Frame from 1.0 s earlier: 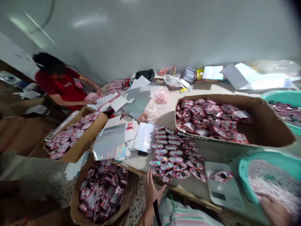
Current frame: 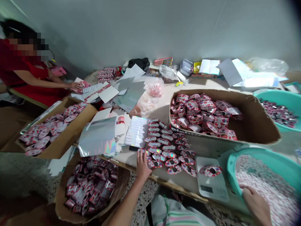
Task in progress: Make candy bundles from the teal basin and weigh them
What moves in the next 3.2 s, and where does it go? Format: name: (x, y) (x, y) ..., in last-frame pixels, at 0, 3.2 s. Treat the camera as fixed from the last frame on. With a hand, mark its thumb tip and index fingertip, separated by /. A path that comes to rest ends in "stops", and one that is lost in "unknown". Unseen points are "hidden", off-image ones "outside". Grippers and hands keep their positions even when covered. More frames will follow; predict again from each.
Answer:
left hand: (154, 165)/(146, 151) (141, 173)/(140, 172)
right hand: (243, 190)/(238, 187) (255, 180)/(255, 180)

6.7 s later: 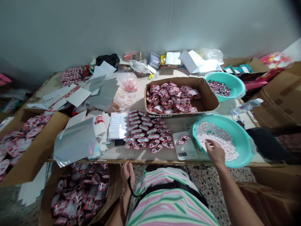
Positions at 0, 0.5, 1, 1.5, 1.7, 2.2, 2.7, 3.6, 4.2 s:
right hand: (206, 143)/(205, 141) (176, 149)/(173, 145) (169, 145)/(166, 143) (167, 144)/(165, 143) (169, 150)/(168, 145) (223, 149)/(222, 147) (203, 144)/(202, 143) (219, 140)/(218, 145) (200, 135)/(203, 140)

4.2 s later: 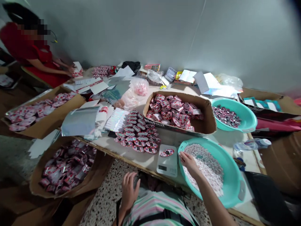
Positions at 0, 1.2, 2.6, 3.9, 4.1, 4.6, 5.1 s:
pink oval candy pack: (166, 153) (166, 153) (165, 154) (167, 153) (167, 153) (167, 158) (129, 162)
left hand: (138, 180)/(137, 174) (129, 182)/(130, 178) (128, 182)/(129, 178) (134, 175)/(136, 171) (156, 162)/(156, 156) (165, 163)/(167, 156) (124, 167)/(130, 160)
right hand: (180, 152)/(183, 159) (173, 149)/(172, 151) (168, 153)/(168, 153) (187, 157)/(190, 164) (193, 168)/(195, 172) (198, 181)/(199, 182) (190, 172)/(192, 173)

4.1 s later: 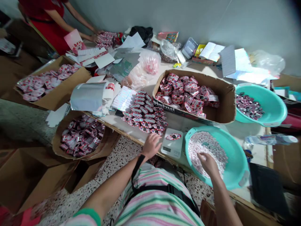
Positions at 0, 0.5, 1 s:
pink oval candy pack: (173, 137) (172, 141) (134, 140)
left hand: (161, 143)/(163, 138) (170, 145)/(173, 139) (130, 144)/(136, 138)
right hand: (198, 153)/(198, 156) (201, 164)/(200, 165) (194, 156)/(195, 157)

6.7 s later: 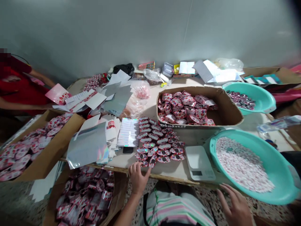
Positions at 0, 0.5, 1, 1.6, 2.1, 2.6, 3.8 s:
left hand: (149, 167)/(143, 163) (155, 171)/(149, 164) (157, 163)/(152, 159) (157, 161)/(157, 154) (164, 175)/(164, 170) (187, 173)/(187, 169) (199, 126)/(198, 122)
right hand: (218, 193)/(220, 185) (175, 164)/(174, 159) (168, 161)/(169, 158) (175, 159)/(174, 156) (195, 180)/(195, 171) (245, 191)/(246, 183) unknown

